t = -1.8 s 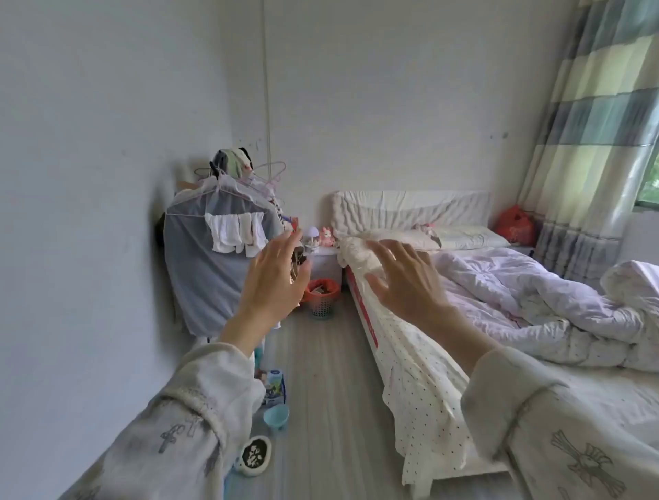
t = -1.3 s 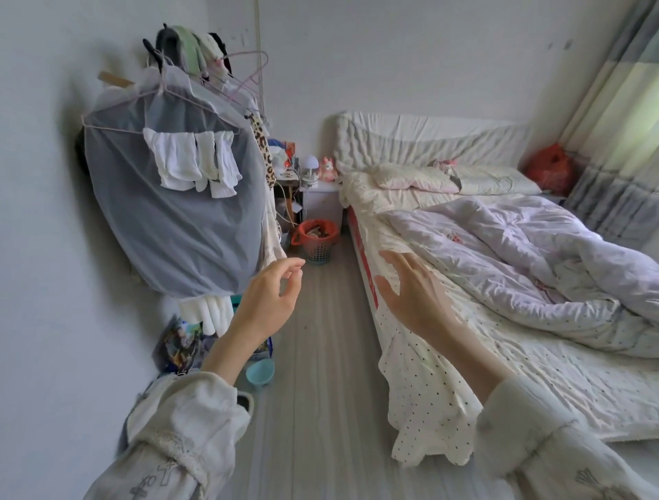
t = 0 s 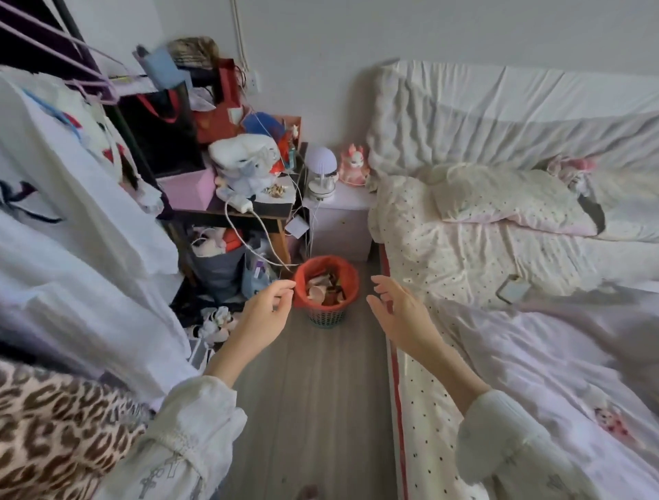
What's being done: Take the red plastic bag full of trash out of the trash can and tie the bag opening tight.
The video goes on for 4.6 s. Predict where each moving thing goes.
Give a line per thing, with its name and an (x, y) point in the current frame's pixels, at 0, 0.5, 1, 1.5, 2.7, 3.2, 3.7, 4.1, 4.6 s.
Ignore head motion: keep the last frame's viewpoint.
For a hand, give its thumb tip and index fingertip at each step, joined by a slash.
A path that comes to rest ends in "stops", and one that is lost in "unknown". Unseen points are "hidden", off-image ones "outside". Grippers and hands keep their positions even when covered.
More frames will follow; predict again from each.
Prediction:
left hand: (289, 291)/(297, 281) (307, 247)/(309, 246) (307, 306)/(306, 287) (298, 302)/(304, 298) (294, 271)/(297, 267) (317, 276)/(323, 274) (327, 295)/(337, 293) (331, 290)/(337, 289) (304, 268)/(310, 266)
right hand: (368, 294)/(370, 274) (360, 248)/(360, 241) (327, 298)/(329, 292) (323, 311)/(322, 307) (346, 278)/(346, 277) (341, 294)/(339, 292) (364, 289)/(365, 296) (360, 278)/(361, 275) (348, 256)/(347, 257)

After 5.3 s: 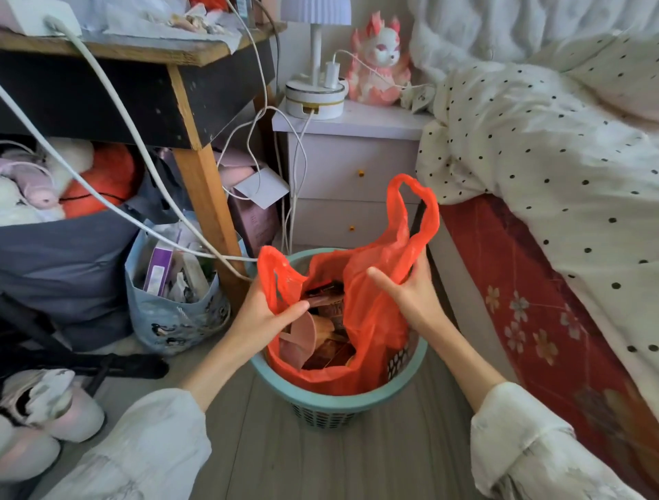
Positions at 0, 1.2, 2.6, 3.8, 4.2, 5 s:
red plastic trash bag: (338, 325) (331, 331) (60, 439) (183, 472) (182, 476) (166, 482)
left hand: (313, 302)/(300, 271) (277, 271)/(303, 296) outside (141, 366)/(136, 346) (93, 371)/(118, 387) (115, 382)/(118, 401)
right hand: (365, 268)/(397, 230) (369, 262)/(359, 260) (95, 210)/(97, 236) (243, 344)/(237, 349) (212, 369)/(200, 381) (196, 361)/(186, 376)

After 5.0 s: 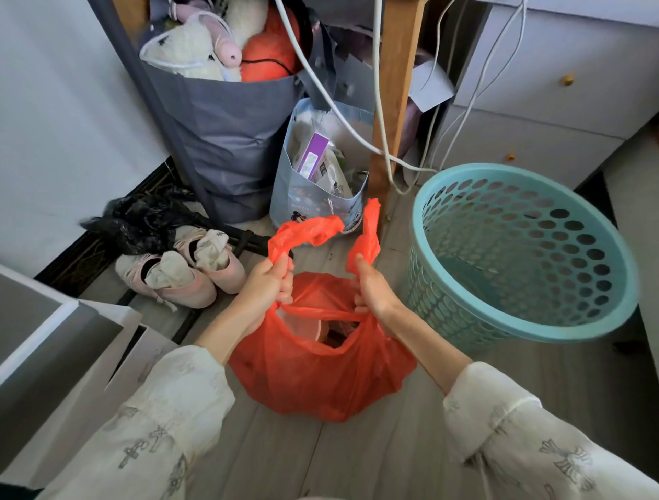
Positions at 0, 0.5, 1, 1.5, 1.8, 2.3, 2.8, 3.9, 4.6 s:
red plastic trash bag: (321, 348) (322, 347) (319, 349) (313, 346) (313, 341) (315, 328) (311, 337) (317, 353) (314, 332)
left hand: (285, 252)/(289, 269) (307, 260)/(294, 280) (323, 288)/(319, 305) (309, 289)/(306, 290) (319, 288)/(317, 287) (289, 253)/(299, 232) (228, 271)/(214, 254) (294, 302)/(292, 303) (244, 284)/(251, 279)
right hand: (353, 254)/(340, 266) (328, 283)/(330, 292) (356, 247)/(331, 265) (336, 276)/(334, 281) (339, 274)/(325, 273) (332, 252)/(331, 258) (372, 262)/(383, 285) (346, 340)/(351, 354) (376, 277)/(370, 298)

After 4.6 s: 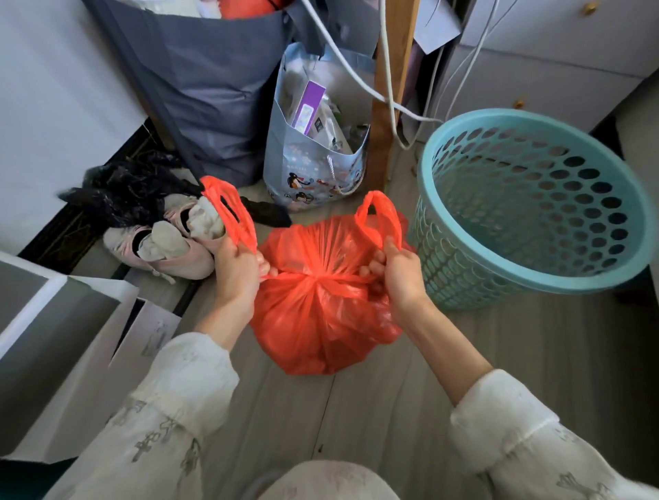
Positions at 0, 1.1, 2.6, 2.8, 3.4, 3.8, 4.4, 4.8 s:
red plastic trash bag: (322, 296) (320, 313) (319, 295) (316, 295) (325, 296) (323, 294) (316, 296) (309, 295)
left hand: (245, 251)/(252, 244) (244, 237)/(256, 251) (310, 271)/(310, 286) (296, 243)/(305, 260) (343, 265)/(330, 266) (317, 263)/(323, 261) (322, 267)/(324, 270) (315, 257)/(323, 247)
right hand: (384, 237)/(380, 258) (314, 231)/(310, 252) (324, 237)/(320, 257) (330, 238)/(331, 257) (345, 234)/(344, 255) (326, 268)/(336, 268) (326, 259)/(324, 245) (326, 260)/(317, 247)

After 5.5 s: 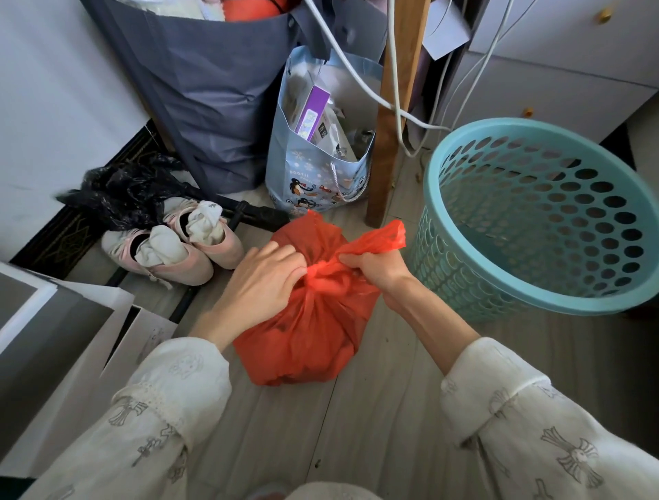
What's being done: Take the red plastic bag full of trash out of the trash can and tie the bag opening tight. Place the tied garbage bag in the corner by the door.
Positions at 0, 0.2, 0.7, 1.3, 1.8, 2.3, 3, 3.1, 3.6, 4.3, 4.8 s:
left hand: (305, 269)/(295, 278) (289, 277)/(281, 287) (276, 303)/(284, 305) unknown
right hand: (337, 258)/(342, 257) (350, 267)/(357, 263) (319, 283)/(343, 274) unknown

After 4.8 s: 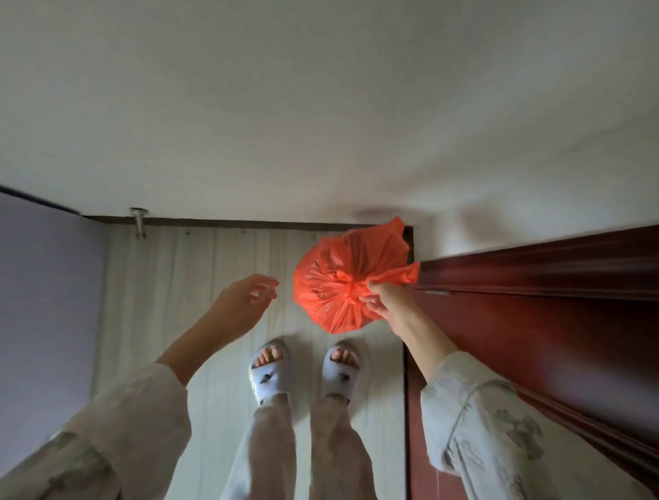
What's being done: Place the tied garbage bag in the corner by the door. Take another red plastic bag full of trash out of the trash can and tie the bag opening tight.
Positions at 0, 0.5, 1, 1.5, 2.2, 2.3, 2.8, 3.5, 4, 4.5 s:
left hand: (271, 290)/(278, 286) (296, 280)/(301, 277) (238, 271)/(252, 254) unknown
right hand: (365, 285)/(371, 278) (379, 263)/(381, 262) (330, 258)/(323, 286) unknown

